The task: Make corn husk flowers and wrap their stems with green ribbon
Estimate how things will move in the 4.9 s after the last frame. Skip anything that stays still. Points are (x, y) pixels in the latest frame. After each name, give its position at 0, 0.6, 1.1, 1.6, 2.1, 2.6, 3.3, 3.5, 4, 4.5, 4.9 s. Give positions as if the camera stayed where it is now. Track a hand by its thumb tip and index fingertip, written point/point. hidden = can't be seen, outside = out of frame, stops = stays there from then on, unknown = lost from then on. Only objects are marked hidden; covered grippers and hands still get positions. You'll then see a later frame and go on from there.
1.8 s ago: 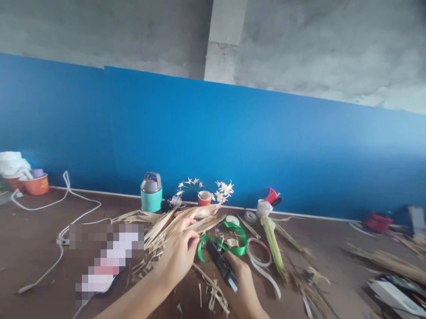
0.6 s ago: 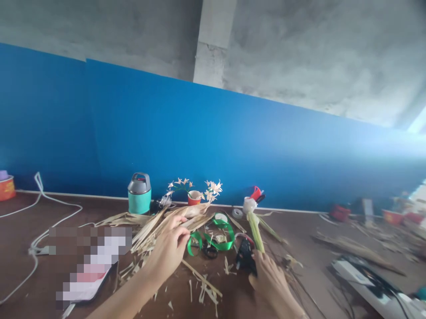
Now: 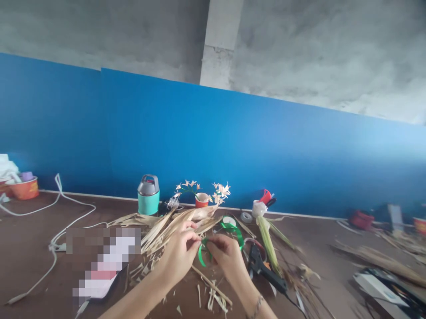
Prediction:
corn husk flower sprig with green stem: (193, 239) (159, 262) (159, 263) (157, 263) (163, 289) (169, 290) (195, 243) (198, 240) (159, 259) (154, 262) (153, 263)
green satin ribbon: (226, 234) (227, 236) (228, 237) (230, 237) (229, 237) (227, 234) (232, 236) (234, 236) (237, 242) stops
left hand: (196, 239)/(201, 246) (194, 246)/(202, 244) (196, 246)/(202, 251) (196, 248)/(202, 251) (200, 249)/(201, 258) (201, 247)/(201, 254) (197, 240)/(199, 249) (198, 242)/(202, 246) (197, 248)/(202, 247) (194, 244)/(200, 245) (196, 242)/(200, 246)
right hand: (206, 244)/(204, 246) (208, 237)/(208, 251) (207, 237)/(206, 250) (208, 236)/(209, 250) (208, 240)/(209, 255) (209, 242)/(210, 253) (204, 242)/(208, 251) (203, 241)/(207, 247) stops

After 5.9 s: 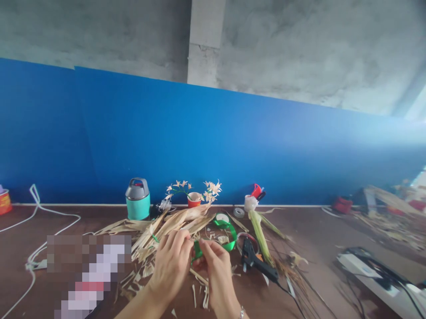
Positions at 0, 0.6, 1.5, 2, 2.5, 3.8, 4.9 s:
corn husk flower sprig with green stem: (154, 238) (152, 299) (151, 300) (136, 276) (144, 268) (147, 256) (197, 216)
right hand: (199, 238)/(198, 249) (200, 239)/(199, 251) (198, 242)/(198, 253) (197, 243)/(197, 249) (197, 244)/(197, 250) (197, 244)/(197, 250) (214, 236)/(218, 239)

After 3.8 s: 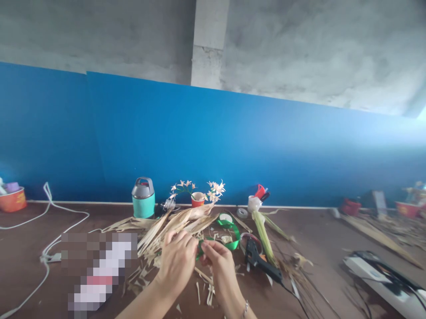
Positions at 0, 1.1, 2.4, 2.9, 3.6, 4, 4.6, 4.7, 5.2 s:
corn husk flower sprig with green stem: (153, 253) (200, 215) (170, 235) (171, 234) (170, 237) (169, 235) (168, 238) (169, 238) (189, 222)
left hand: (194, 240)/(196, 253) (200, 257)/(213, 251) (199, 242)/(199, 244) (199, 243)/(200, 246) (200, 243)/(202, 247) (200, 243)/(201, 246) (199, 241)/(199, 245) (200, 241)/(200, 245) (200, 240)/(203, 236)
right hand: (201, 242)/(201, 248) (217, 235)/(221, 239) (204, 243)/(206, 246) (203, 243)/(203, 246) (202, 244)/(204, 247) (204, 244)/(204, 248) (203, 244)/(202, 250) (202, 244)/(203, 250) (207, 241)/(211, 245)

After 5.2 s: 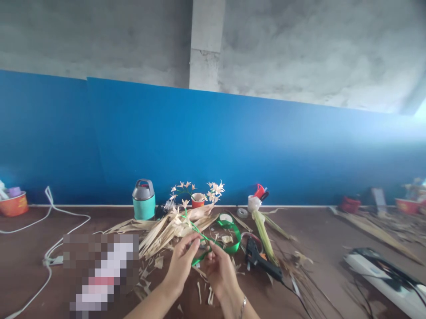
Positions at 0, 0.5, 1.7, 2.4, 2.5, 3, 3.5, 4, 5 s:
corn husk flower sprig with green stem: (190, 222) (185, 229) (186, 219) (166, 186) (175, 189) (169, 210) (166, 215) (166, 217) (182, 285)
green satin ribbon: (230, 247) (229, 249) (226, 251) (218, 228) (223, 228) (209, 232) stops
black-handled scissors: hidden hidden hidden (214, 248) (214, 248) (214, 248) (214, 248) (212, 250) (211, 262)
right hand: (207, 241)/(211, 245) (204, 247)/(209, 251) (200, 243)/(201, 256) (228, 233)/(230, 232) (236, 228)/(236, 226) (236, 231)/(230, 220) (226, 271)/(219, 276) (224, 254)/(211, 242) (210, 256)/(200, 265)

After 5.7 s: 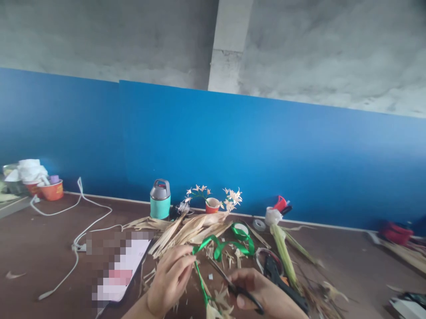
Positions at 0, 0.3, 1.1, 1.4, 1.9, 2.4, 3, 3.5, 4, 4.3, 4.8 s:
corn husk flower sprig with green stem: (205, 295) (206, 297) (207, 293) (206, 291) (218, 295) (217, 303) (215, 306) (212, 307) (210, 307) (198, 312) (201, 316)
black-handled scissors: (233, 288) (225, 285) (233, 284) (233, 293) (218, 287) (216, 287) (213, 285) (211, 281) (213, 286) (211, 290) (210, 291)
left hand: (187, 262)/(197, 261) (190, 267)/(202, 267) (199, 254)/(194, 258) (196, 250)/(192, 252) (205, 258)/(198, 266) (208, 262)/(202, 271) (210, 262)/(202, 270) (208, 263)/(202, 270) (208, 260)/(201, 268) (206, 259)/(200, 266) (203, 260)/(199, 267)
right hand: (238, 305)/(227, 289) (225, 301)/(216, 289) (237, 310)/(222, 283) outside/(224, 306) (218, 306)/(208, 282) (204, 309)/(202, 286) (206, 306)/(206, 286) (210, 300)/(205, 287) (206, 299)/(208, 289) (198, 301)/(203, 293) (200, 300)/(205, 294)

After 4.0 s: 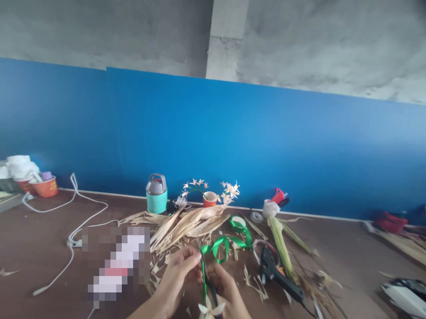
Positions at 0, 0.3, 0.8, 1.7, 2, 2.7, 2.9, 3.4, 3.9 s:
corn husk flower sprig with green stem: (206, 299) (194, 304) (196, 308) (200, 308) (201, 308) (202, 307) stops
right hand: (202, 291)/(204, 281) (194, 293)/(200, 284) (196, 292)/(201, 286) (204, 291)/(202, 285) (205, 290)/(202, 285) (203, 288)/(202, 283) (204, 289)/(203, 283) (201, 286)/(202, 284) (200, 285)/(204, 279)

